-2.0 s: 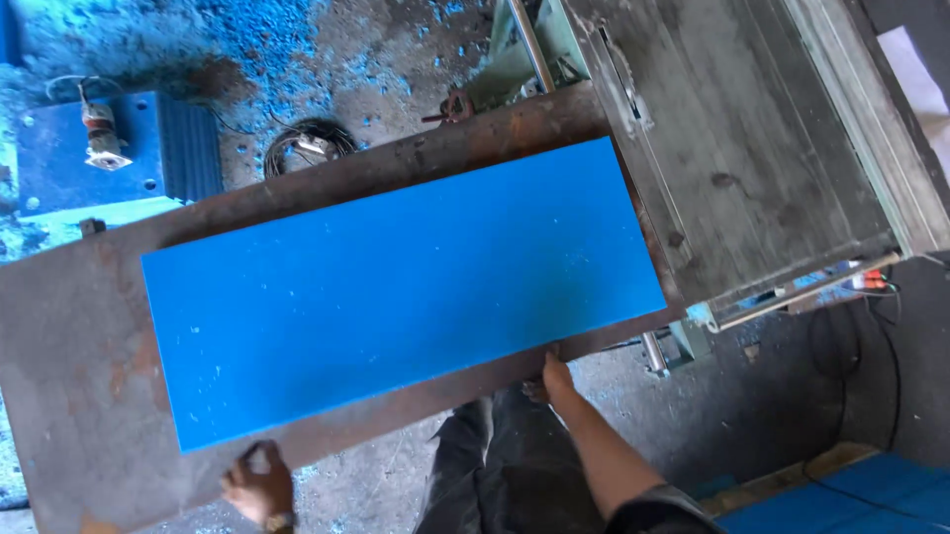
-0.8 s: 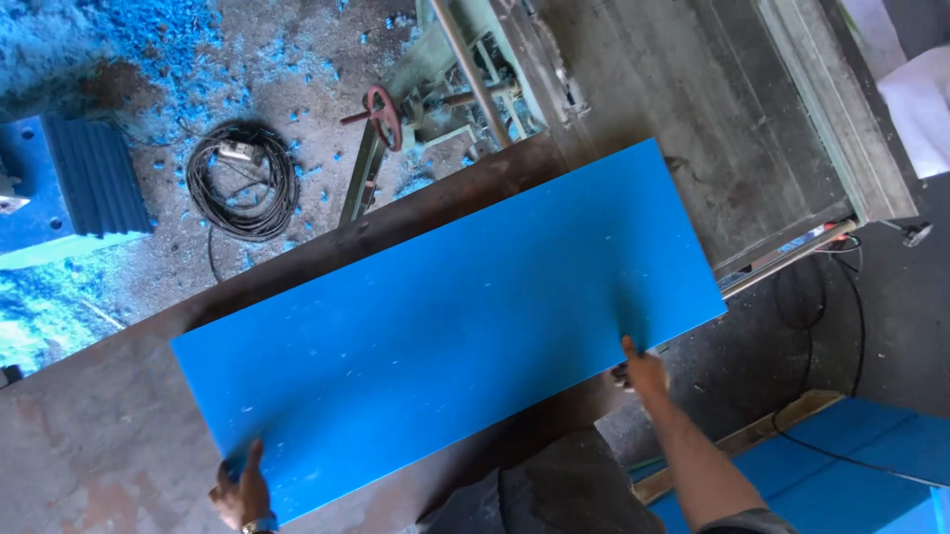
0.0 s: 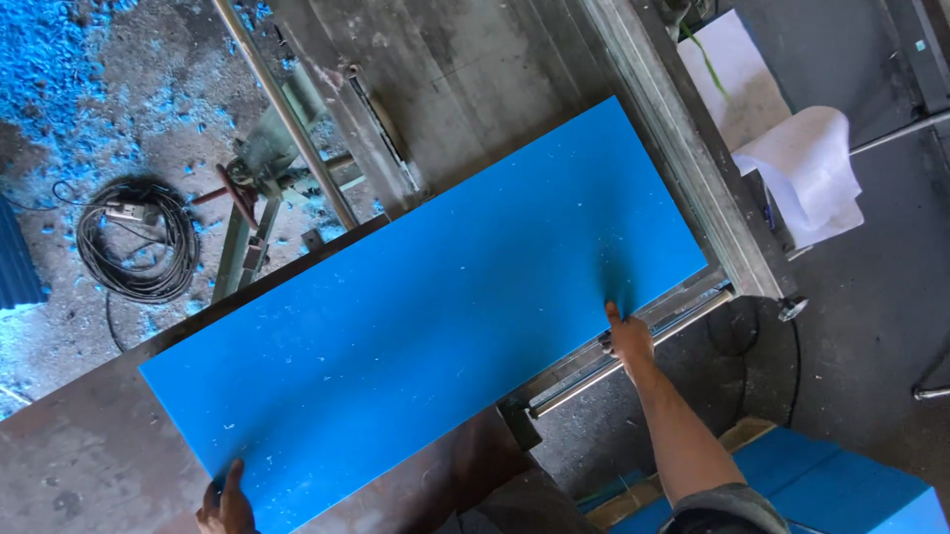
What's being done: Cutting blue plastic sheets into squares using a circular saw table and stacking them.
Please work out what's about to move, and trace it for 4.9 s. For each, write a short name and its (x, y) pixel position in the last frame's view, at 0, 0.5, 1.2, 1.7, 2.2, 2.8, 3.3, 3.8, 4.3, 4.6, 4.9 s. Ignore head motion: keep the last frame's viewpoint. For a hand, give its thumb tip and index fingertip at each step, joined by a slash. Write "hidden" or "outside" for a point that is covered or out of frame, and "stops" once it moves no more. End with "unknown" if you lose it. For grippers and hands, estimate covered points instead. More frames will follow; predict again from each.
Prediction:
long blue plastic sheet: (430, 316) (443, 304) (444, 302) (474, 273) (503, 302) stops
left hand: (239, 460)/(223, 470) (250, 440)/(230, 456) (251, 432)/(234, 450) (298, 426)/(238, 445) (510, 447)/(473, 423) (617, 450)/(601, 437) (733, 305)/(715, 310) (716, 274)/(711, 298) (747, 319)/(737, 326) (793, 325)/(790, 330) (863, 278)/(846, 270)
right hand: (608, 302)/(613, 331) (621, 291)/(623, 315) (624, 287)/(629, 312) (622, 306)/(613, 325) (639, 431)/(635, 436) (736, 461)/(737, 475) (842, 376)/(829, 379) (801, 318)/(797, 325) (786, 238)/(781, 239) (763, 197)/(742, 197) (769, 195)/(745, 199)

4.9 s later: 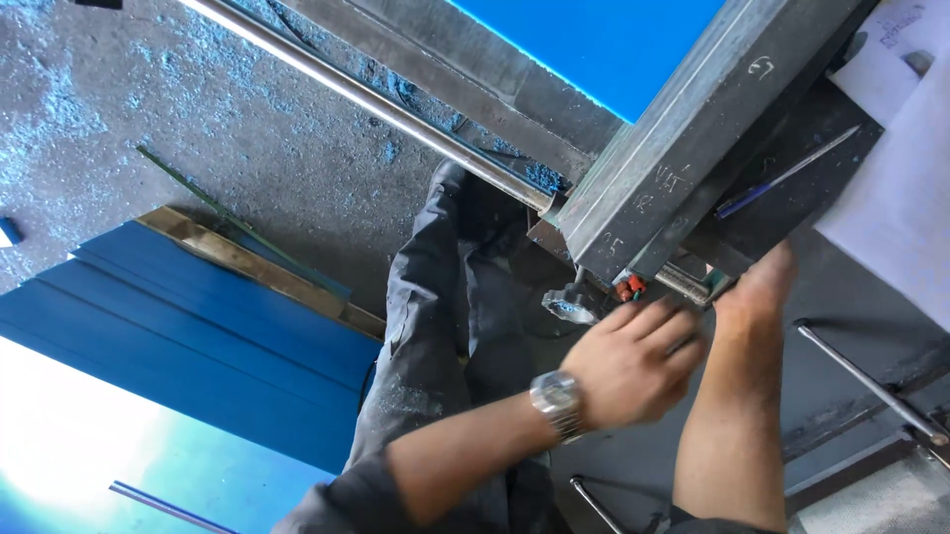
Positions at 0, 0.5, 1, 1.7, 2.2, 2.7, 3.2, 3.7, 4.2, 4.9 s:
left hand: (684, 380)/(688, 350) (697, 327)/(712, 294) (713, 294)/(765, 263) (713, 309)/(731, 259) (693, 381)/(711, 328) (404, 357)/(398, 342) (249, 242)/(238, 233) (391, 265)/(406, 224) (493, 234)/(533, 162) (152, 19)/outside
right hand: (773, 200)/(745, 178) (754, 260)/(752, 231) (736, 196)/(712, 179) (818, 226)/(812, 199) (724, 279)/(705, 262) (537, 361)/(538, 374) (412, 289)/(412, 285) (482, 257)/(469, 256) (522, 270)/(506, 259) (331, 116)/(362, 99)

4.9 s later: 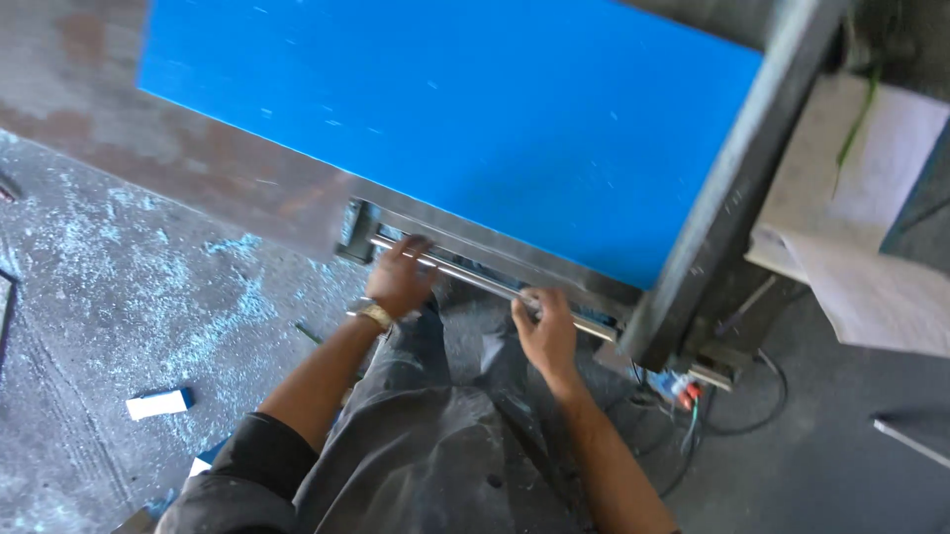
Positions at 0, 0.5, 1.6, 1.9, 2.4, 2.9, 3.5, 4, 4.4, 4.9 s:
long blue plastic sheet: (453, 107) (425, 60) (411, 61) (398, 54) (397, 50) (413, 57) stops
rusty metal sliding table: (126, 126) (126, 126) (126, 126) (126, 126) (126, 126) outside outside outside stops
left hand: (436, 272)/(434, 246) (268, 139)/(251, 69) (252, 134)/(256, 62) stops
right hand: (514, 301)/(524, 292) (453, 211)/(487, 167) (461, 217)/(493, 169) (465, 215)/(495, 167) (462, 215)/(493, 166) (464, 219)/(492, 168) stops

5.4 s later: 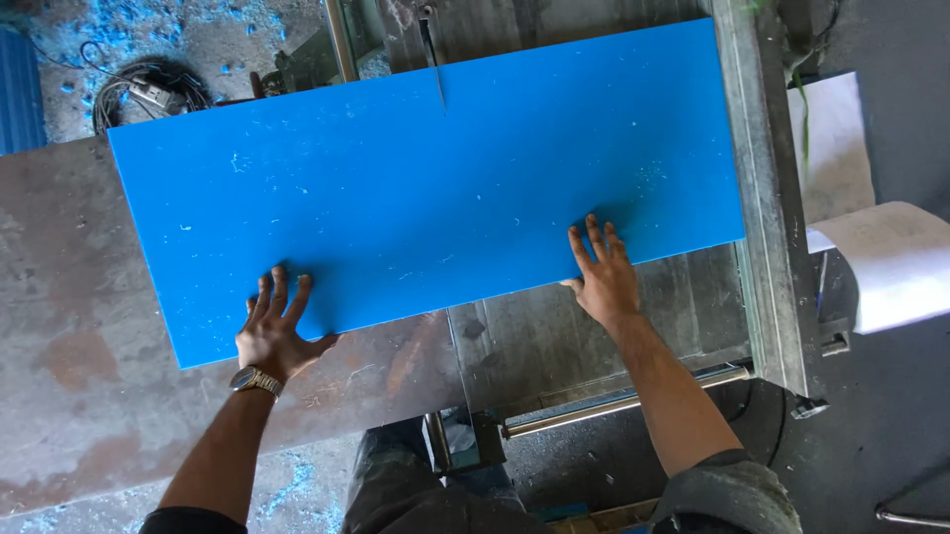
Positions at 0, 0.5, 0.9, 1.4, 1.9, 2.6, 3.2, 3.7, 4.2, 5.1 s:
long blue plastic sheet: (438, 188) (452, 186) (454, 187) (456, 185) (455, 186) (435, 190) (457, 190) (461, 198) (469, 216) hidden
rusty metal sliding table: (97, 319) (78, 321) (72, 323) (73, 324) (81, 321) (127, 333) (94, 322) (91, 331) stops

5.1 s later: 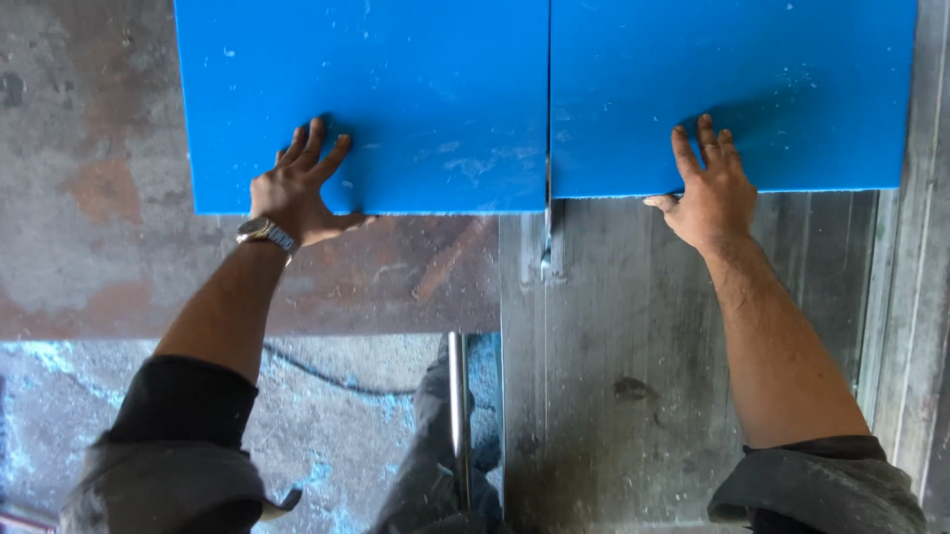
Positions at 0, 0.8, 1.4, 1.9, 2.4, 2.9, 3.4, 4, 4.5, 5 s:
cut blue plastic panel: (365, 101) (309, 59) (306, 56) (323, 63) (374, 83) (247, 43) (192, 112) (386, 318) (553, 528) (671, 441)
cut blue plastic panel: (730, 92) outside stops
rusty metal sliding table: (116, 166) (165, 61) stops
left hand: (369, 223)/(342, 136) (351, 229)/(301, 143) (341, 218)/(293, 129) (297, 184)/(285, 119) outside outside (62, 131)/(102, 186) (138, 199)/(167, 210) (479, 377)/(443, 333) (537, 466)/(524, 429)
right hand: (649, 198)/(680, 126) (721, 242)/(750, 221) (588, 431)/(624, 421) (377, 426)/(395, 414) (300, 247)/(313, 257) (292, 196)/(307, 217) (218, 211)/(295, 249) (416, 472)/(419, 456) outside (648, 530)/(607, 516)

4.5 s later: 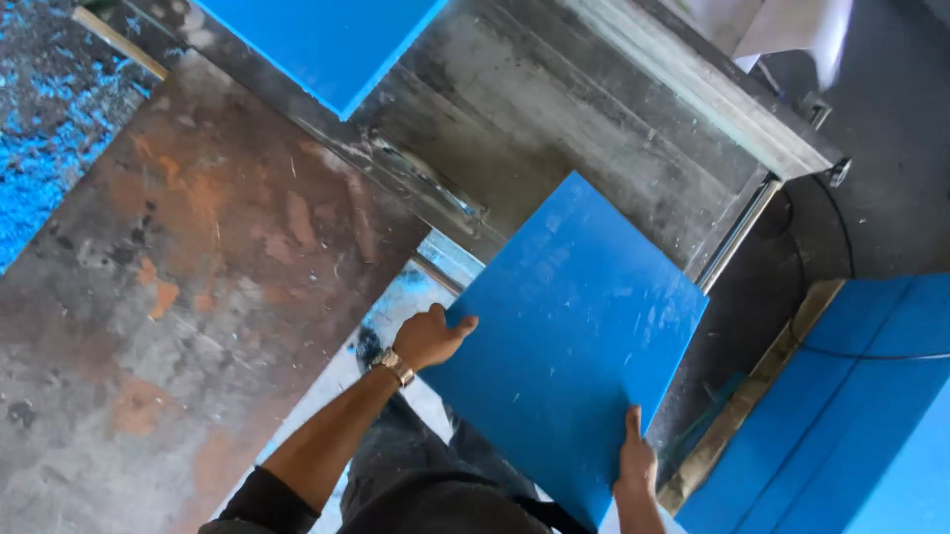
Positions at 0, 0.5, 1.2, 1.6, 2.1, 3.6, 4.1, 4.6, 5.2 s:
cut blue plastic panel: (572, 344) (608, 250) (642, 194) (633, 191) (622, 180) (580, 167) stops
cut blue plastic panel: (327, 39) (327, 39) (327, 39) (327, 39) (327, 39) outside outside outside (143, 135)
left hand: (468, 315)/(432, 318) (549, 333)/(534, 328) (564, 263)/(553, 277) (554, 266)/(545, 276) (563, 271)/(550, 280) (312, 107)/(298, 50) outside outside (86, 274)/(98, 278)
right hand: (632, 401)/(619, 428) (669, 319)/(652, 341) (638, 375)/(630, 372) (626, 342)/(631, 341) (617, 339)/(618, 330) (372, 378)/(385, 377) unknown

